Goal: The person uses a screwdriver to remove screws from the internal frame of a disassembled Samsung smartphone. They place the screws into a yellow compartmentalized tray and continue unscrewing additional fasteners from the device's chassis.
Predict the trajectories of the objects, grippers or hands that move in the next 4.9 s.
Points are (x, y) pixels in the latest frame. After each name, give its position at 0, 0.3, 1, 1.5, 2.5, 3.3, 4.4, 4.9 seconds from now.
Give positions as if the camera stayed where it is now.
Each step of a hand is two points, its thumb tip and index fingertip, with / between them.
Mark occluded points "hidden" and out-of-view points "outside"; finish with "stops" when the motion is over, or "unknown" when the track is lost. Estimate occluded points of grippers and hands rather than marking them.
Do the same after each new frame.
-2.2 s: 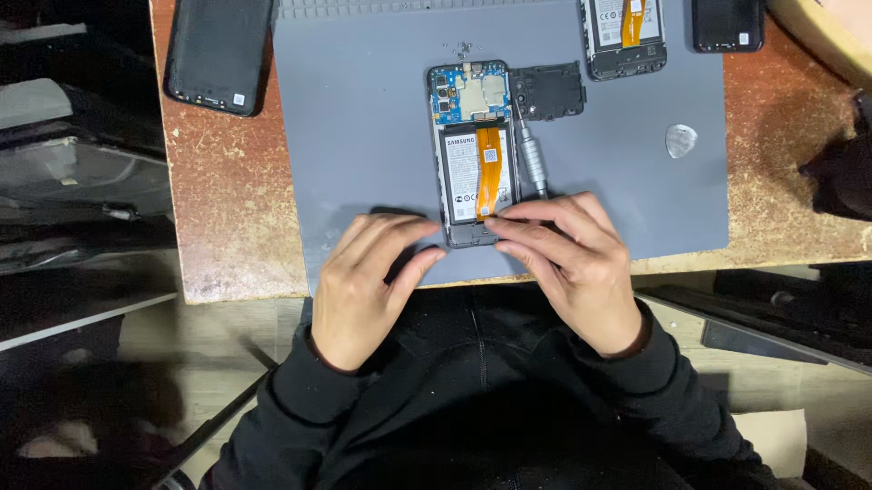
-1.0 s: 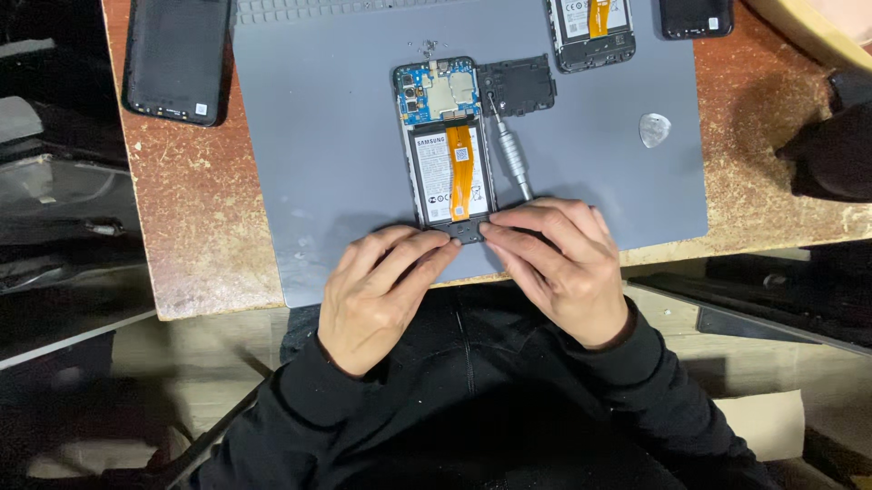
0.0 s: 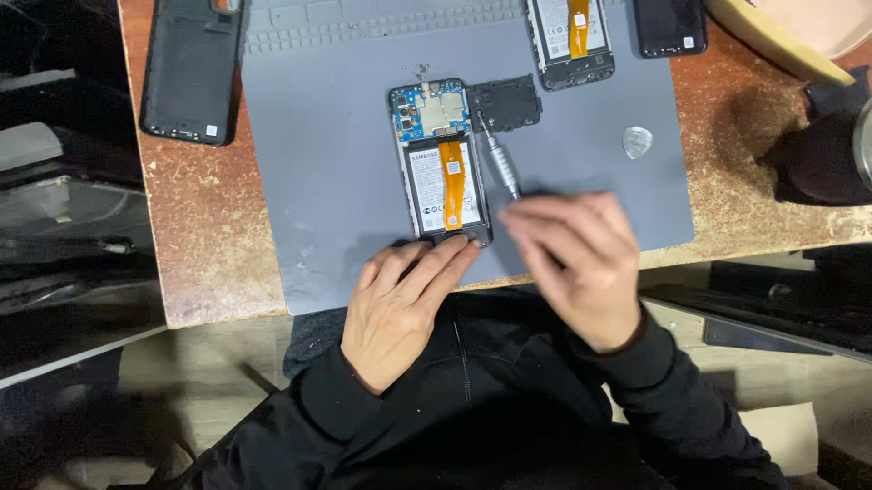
silver precision screwdriver: (503, 167) (501, 162) (526, 151) (538, 122) (515, 41) (515, 40) (552, 196) (552, 195)
left hand: (445, 274)/(473, 248) (449, 277)/(476, 247) (456, 261)/(473, 245) stops
right hand: (518, 222)/(505, 219) (507, 197)/(502, 171) (539, 174)/(519, 147) (533, 142)/(522, 101) (494, 32)/(488, 40) (497, 33)/(491, 26) (539, 187)/(537, 193) (538, 186)/(539, 188)

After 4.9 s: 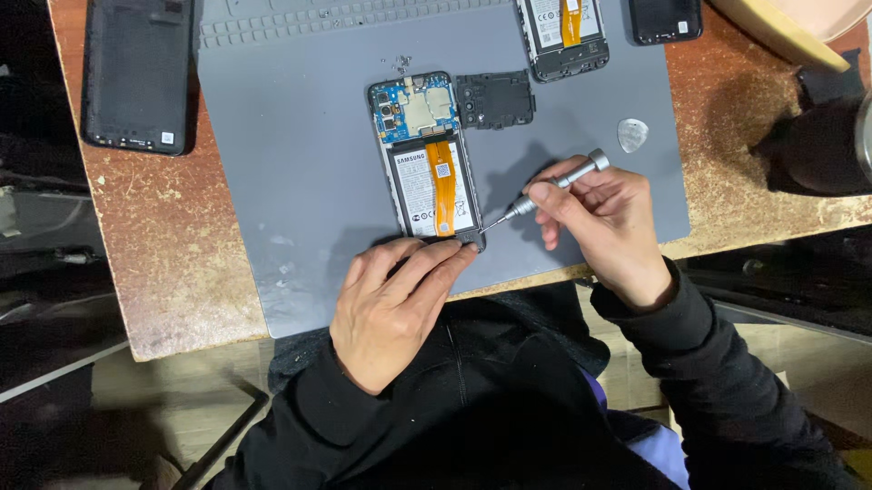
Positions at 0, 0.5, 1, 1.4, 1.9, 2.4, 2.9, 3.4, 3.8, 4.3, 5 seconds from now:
silver precision screwdriver: (544, 193) (547, 196) (550, 213) (538, 224) (533, 220) (524, 214) (532, 219) (528, 217) (522, 212) (521, 223) (526, 222)
right hand: (533, 189)/(534, 190) (535, 190)/(534, 194) (519, 217)/(540, 215) (499, 222)/(529, 212) (486, 218)/(519, 218) (500, 230)/(510, 211) (476, 229)/(505, 223) (504, 238)/(505, 227) (469, 226)/(498, 223) (483, 239)/(501, 221) (476, 223)/(490, 227)

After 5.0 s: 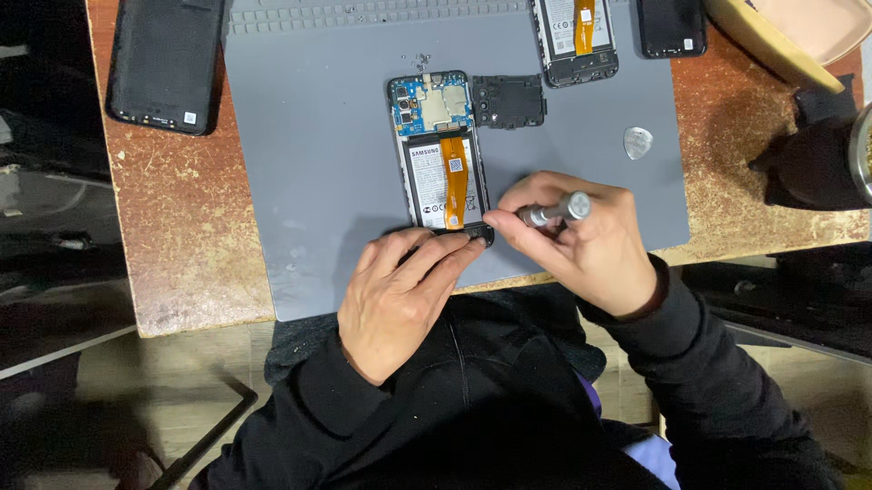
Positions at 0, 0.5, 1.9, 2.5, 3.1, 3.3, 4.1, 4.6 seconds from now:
right hand: (492, 214)/(505, 219) (493, 216)/(515, 220) (493, 228)/(520, 209) (493, 223)/(514, 216) (490, 224)/(499, 218) (510, 242)/(508, 221) (490, 225)/(504, 225) (493, 213)/(504, 215)

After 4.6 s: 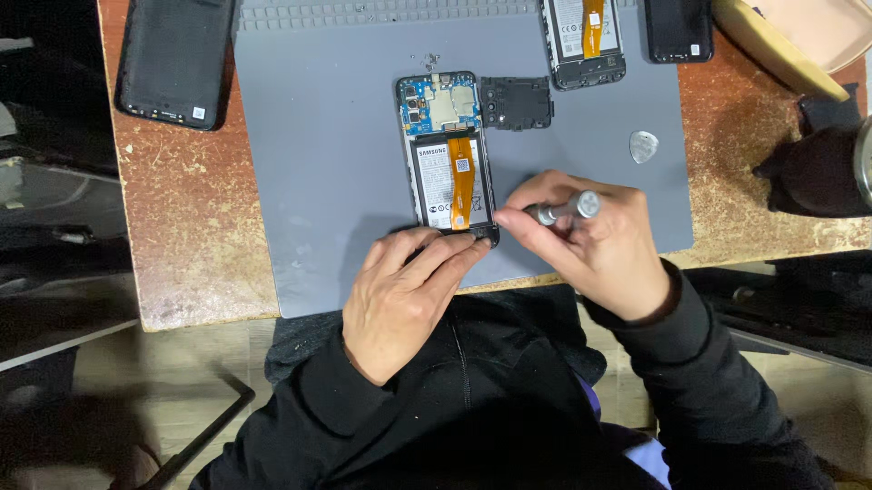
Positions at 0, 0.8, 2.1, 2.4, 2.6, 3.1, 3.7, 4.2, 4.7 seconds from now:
silver precision screwdriver: (546, 214) (552, 221) (531, 11) (529, 17) (514, 22) (521, 20) (535, 23) stops
left hand: (467, 258)/(485, 239) (467, 260)/(485, 239) (468, 262)/(487, 237) (471, 263)/(492, 236) (470, 251)/(491, 230) (470, 252)/(490, 231) (471, 257)/(490, 234) (431, 143)/(436, 108) (420, 69)/(422, 56)
right hand: (503, 212)/(513, 215) (510, 235)/(519, 214) (501, 21)/(496, 41) (500, 27)/(493, 47) (495, 31)/(488, 33) (501, 27)/(495, 27) (512, 27)/(522, 84) (514, 31)/(518, 85) (517, 32)/(511, 20)

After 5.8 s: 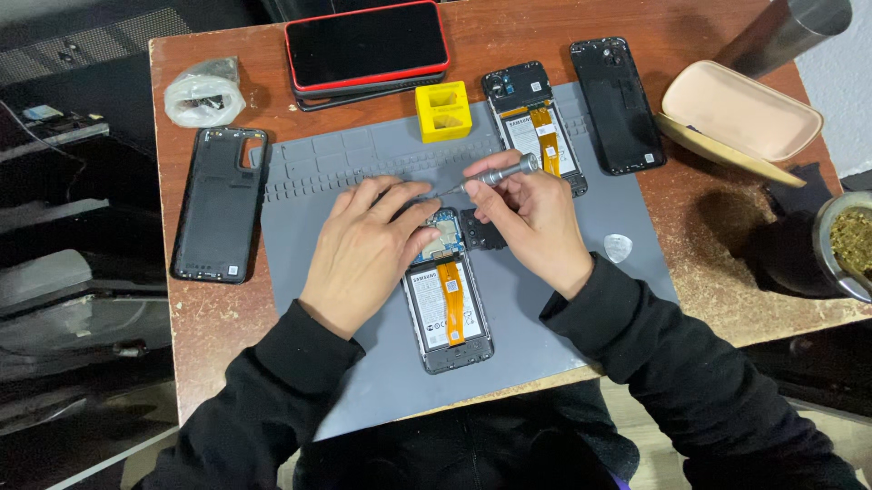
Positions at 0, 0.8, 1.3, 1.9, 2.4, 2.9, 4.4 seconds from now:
silver precision screwdriver: (488, 178) (492, 177) (511, 175) (548, 304) (547, 314) (542, 313) (531, 358)
left hand: (437, 231)/(435, 211) (437, 225)/(432, 201) (434, 220)/(425, 202) (425, 267)/(423, 255) (441, 331)/(441, 326) (443, 333)/(443, 331) (497, 368)/(489, 340)
right hand: (473, 186)/(468, 176) (477, 183)/(471, 176) (488, 182)/(483, 177) (532, 307)/(526, 307) (529, 318)/(525, 319) (525, 315)/(522, 317) (485, 345)/(534, 362)

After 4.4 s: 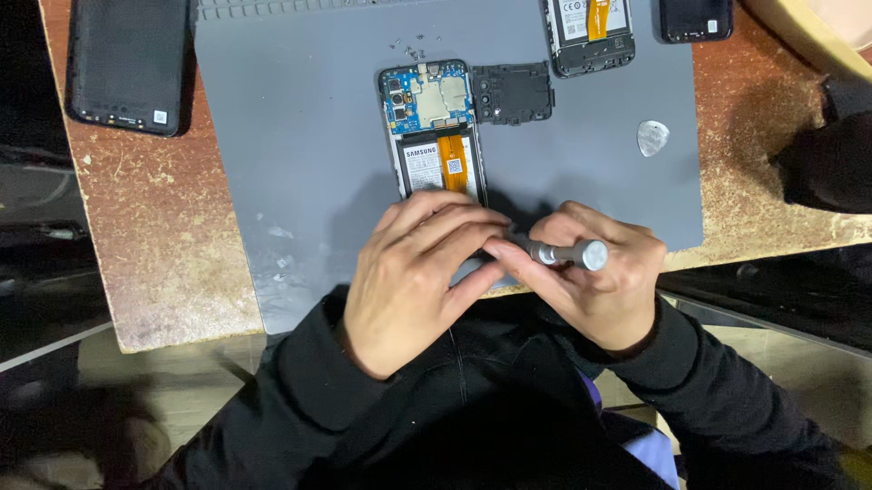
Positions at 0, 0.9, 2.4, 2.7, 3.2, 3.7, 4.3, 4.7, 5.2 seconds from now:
silver precision screwdriver: (548, 253) (548, 252) (542, 254) (536, 255) (534, 269) (543, 247) (541, 250) (541, 263) (544, 258)
left hand: (509, 261)/(501, 229) (499, 262)/(490, 242) (499, 249)/(486, 249) (492, 247)/(485, 253) (499, 253)/(487, 249) (458, 249)/(458, 234) (452, 259)/(458, 251) (450, 261)/(452, 253) (450, 275)/(451, 262)
right hand: (493, 236)/(550, 258) (489, 238)/(538, 252) (507, 255)/(550, 251) (495, 276)/(527, 240) (500, 287)/(500, 251) (493, 260)/(507, 252) (490, 258)/(501, 245) (495, 271)/(520, 255) (501, 271)/(517, 248)

